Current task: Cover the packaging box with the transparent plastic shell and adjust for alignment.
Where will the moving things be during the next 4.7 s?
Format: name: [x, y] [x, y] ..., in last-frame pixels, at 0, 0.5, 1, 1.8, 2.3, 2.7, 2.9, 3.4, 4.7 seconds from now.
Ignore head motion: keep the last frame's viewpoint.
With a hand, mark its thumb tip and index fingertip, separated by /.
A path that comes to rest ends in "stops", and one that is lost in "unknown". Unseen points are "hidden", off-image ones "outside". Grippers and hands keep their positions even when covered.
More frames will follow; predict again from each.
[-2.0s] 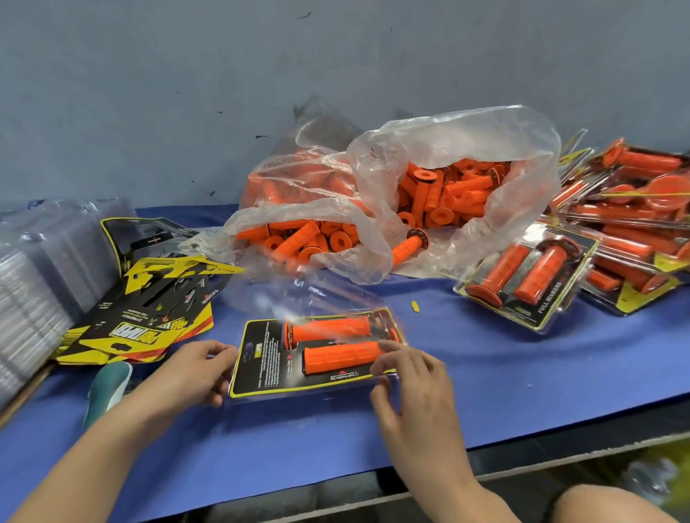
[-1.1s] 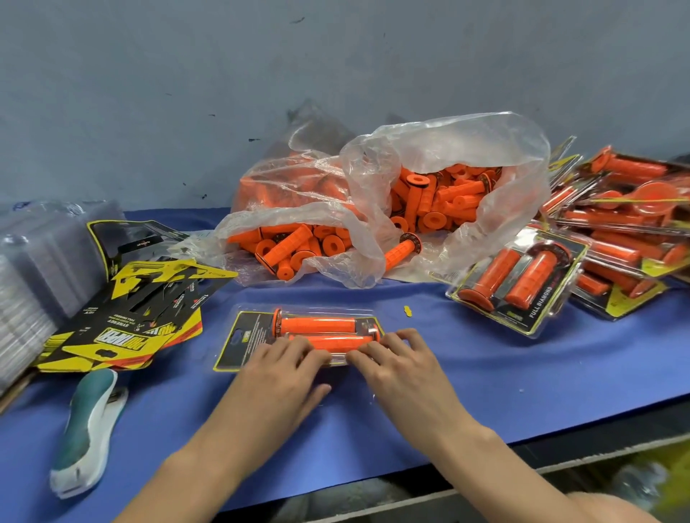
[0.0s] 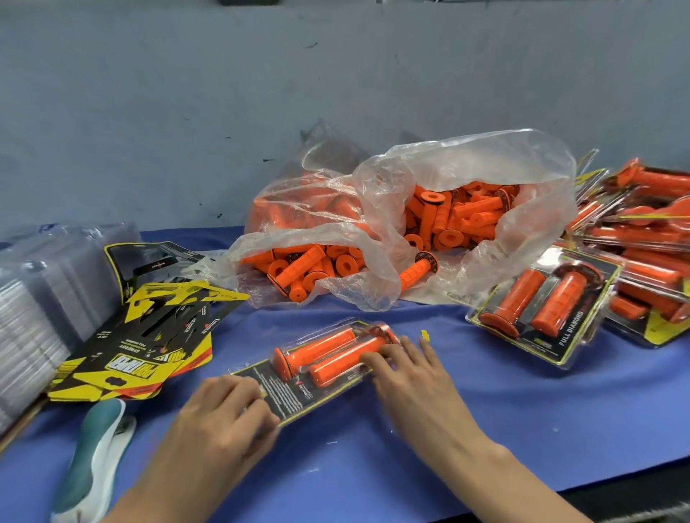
blister pack of two orange grips: [313, 371] [320, 386] [313, 370] [316, 370] [321, 371] [354, 359] [360, 364] [353, 381] [343, 371]
left hand: [276, 408]/[256, 424] [274, 414]/[270, 423] [322, 407]/[300, 425] [352, 396]/[343, 401] [342, 399]/[335, 405] [288, 406]/[282, 410] [311, 416]/[304, 422] [289, 413]/[293, 414] [320, 426]/[313, 430]
right hand: [398, 397]/[375, 371] [375, 359]/[358, 345] [327, 450]/[324, 431] [375, 408]/[376, 407] [364, 403]/[366, 408] [395, 396]/[398, 395] [372, 412]/[361, 407] [380, 425]/[362, 422] [338, 421]/[343, 429]

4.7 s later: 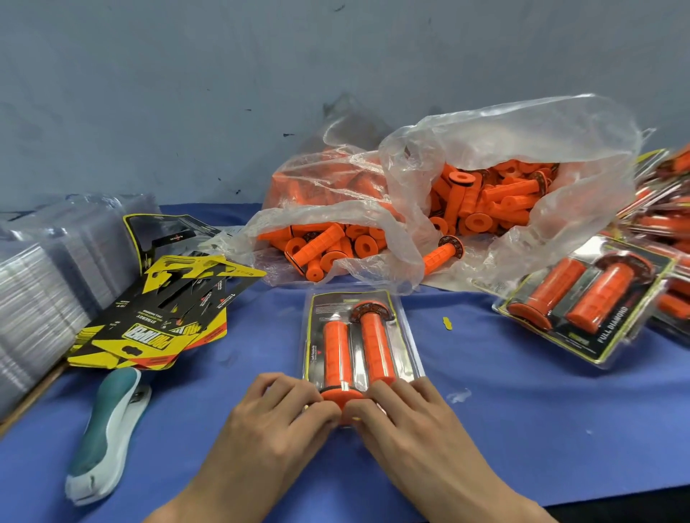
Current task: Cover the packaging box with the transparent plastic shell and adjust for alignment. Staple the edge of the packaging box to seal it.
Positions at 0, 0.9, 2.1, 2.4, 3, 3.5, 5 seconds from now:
blister pack of two orange grips: [361, 356] [336, 353] [385, 342] [390, 343] [392, 337] [392, 342] [406, 348]
teal and white stapler: [109, 434] [109, 434] [109, 434] [105, 435] [268, 411] [302, 391] [283, 409]
left hand: [335, 411]/[328, 413] [334, 384]/[328, 389] [279, 361]/[267, 355] [146, 388]/[89, 403] [285, 342]/[291, 391] [321, 331]/[334, 377] [319, 350]/[313, 410]
right hand: [354, 406]/[358, 415] [463, 396]/[416, 393] [365, 381]/[361, 377] [383, 393]/[355, 369] [380, 377]/[352, 349] [374, 381]/[347, 360] [357, 379]/[347, 346]

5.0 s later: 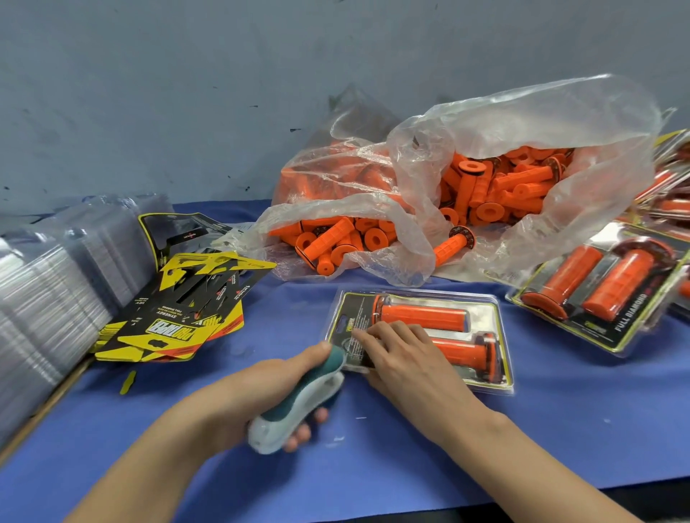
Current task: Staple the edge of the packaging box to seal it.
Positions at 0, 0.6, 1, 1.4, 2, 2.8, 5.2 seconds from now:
blister pack of two orange grips: [418, 339] [407, 352] [386, 376] [357, 346] [386, 346] [395, 332] [372, 331]
teal and white stapler: [299, 399] [204, 373] [204, 373] [204, 373] [204, 373] [204, 373] hidden
left hand: [332, 341]/[328, 401] [308, 332]/[286, 318] [313, 357]/[313, 364] [336, 392]/[342, 410] [360, 370]/[359, 383] [307, 308]/[316, 330] unknown
right hand: [370, 370]/[360, 338] [367, 382]/[357, 388] [370, 412]/[367, 420] [414, 426]/[378, 379] [374, 397]/[380, 398] [415, 381]/[420, 383] [419, 400]/[405, 391]

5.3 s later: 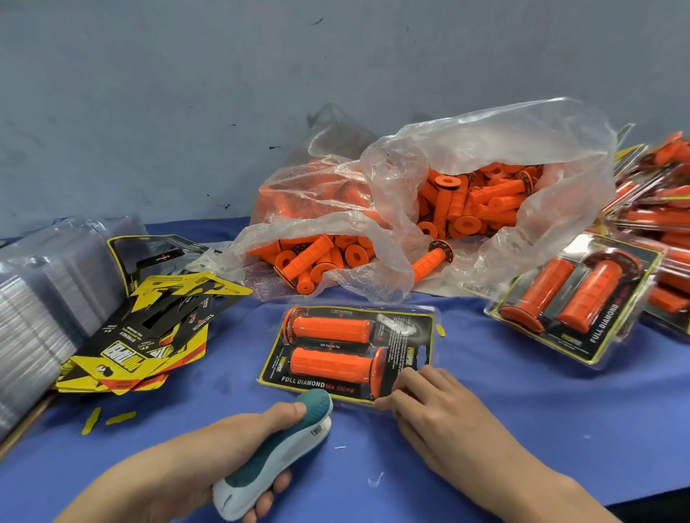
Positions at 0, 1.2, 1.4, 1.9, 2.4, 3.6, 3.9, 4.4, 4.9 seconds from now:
blister pack of two orange grips: [350, 354] [357, 352] [361, 352] [366, 363] [367, 367] [373, 357] [371, 356] [374, 357] [378, 355]
teal and white stapler: [275, 454] [241, 435] [241, 435] [241, 435] [241, 435] [282, 414] [288, 404] [297, 397] [302, 403]
left hand: [302, 409]/[293, 475] [351, 411]/[357, 408] [350, 415]/[358, 419] [348, 418]/[371, 409] [362, 424]/[384, 417] [303, 363]/[324, 401] [310, 354]/[328, 386] [320, 346]/[340, 383] [326, 353]/[339, 389]
right hand: [400, 426]/[385, 417] [393, 412]/[388, 412] [385, 399]/[390, 392] [420, 332]/[417, 329] [410, 331]/[419, 323] [362, 383]/[358, 390] [376, 369]/[359, 376] [368, 379]/[347, 377] [366, 382]/[354, 385]

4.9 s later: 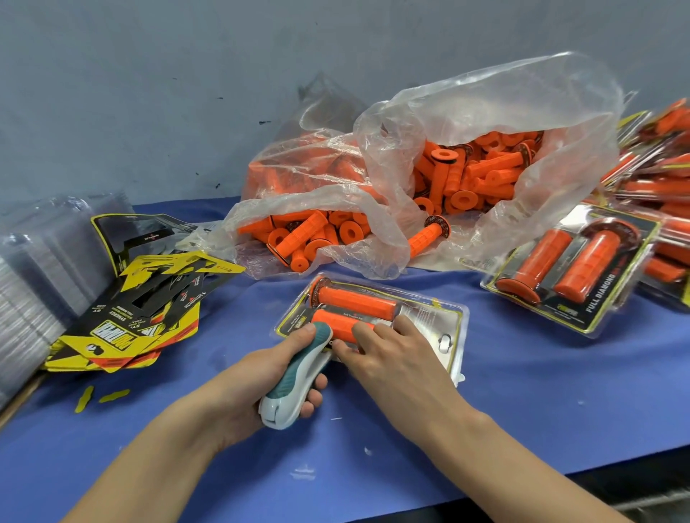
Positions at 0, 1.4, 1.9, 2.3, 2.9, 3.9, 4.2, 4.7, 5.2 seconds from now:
blister pack of two orange grips: [373, 328] [387, 327] [381, 342] [382, 347] [382, 349] [400, 332] [401, 338] [395, 343] [395, 345]
teal and white stapler: [296, 375] [185, 375] [177, 375] stops
left hand: [320, 326]/[334, 363] [243, 365]/[221, 330] [293, 341]/[305, 350] [293, 335]/[292, 345] [294, 323]/[284, 342] [309, 350]/[305, 368] [301, 339]/[300, 363] [305, 319]/[299, 344] [306, 317]/[304, 337]
right hand: [361, 354]/[349, 359] [368, 353]/[367, 357] [357, 367]/[363, 377] [359, 379]/[365, 383] [358, 377]/[367, 382] [349, 371]/[343, 369] [337, 369]/[340, 374] [329, 372]/[335, 381] [332, 379]/[336, 385]

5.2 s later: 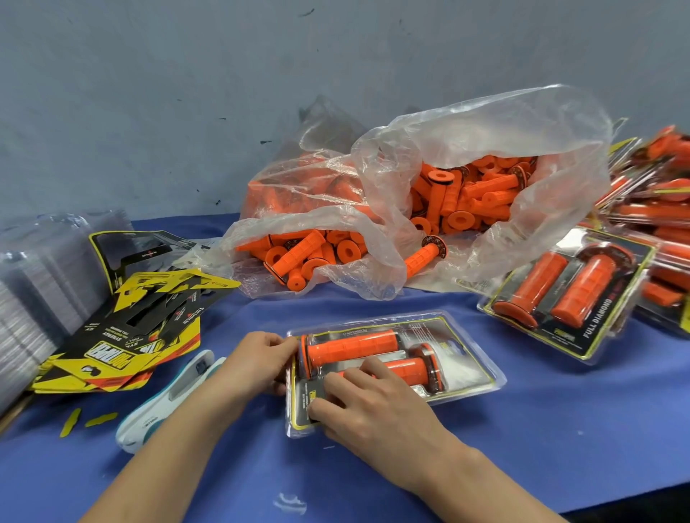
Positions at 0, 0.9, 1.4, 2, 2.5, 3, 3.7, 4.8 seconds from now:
blister pack of two orange grips: [390, 369] [390, 367] [378, 342] [362, 336] [335, 270] [364, 301] [373, 322] hidden
left hand: [301, 338]/[298, 360] [298, 346]/[303, 357] [344, 398]/[345, 385] [325, 355]/[321, 356] [281, 286]/[290, 289] [313, 318]/[329, 327] [327, 322]/[338, 341] unknown
right hand: [326, 405]/[329, 411] [331, 394]/[328, 401] [333, 360]/[360, 366] [347, 331]/[352, 334] [449, 246]/[514, 199] [428, 270]/[394, 279] [420, 279]/[395, 297] unknown

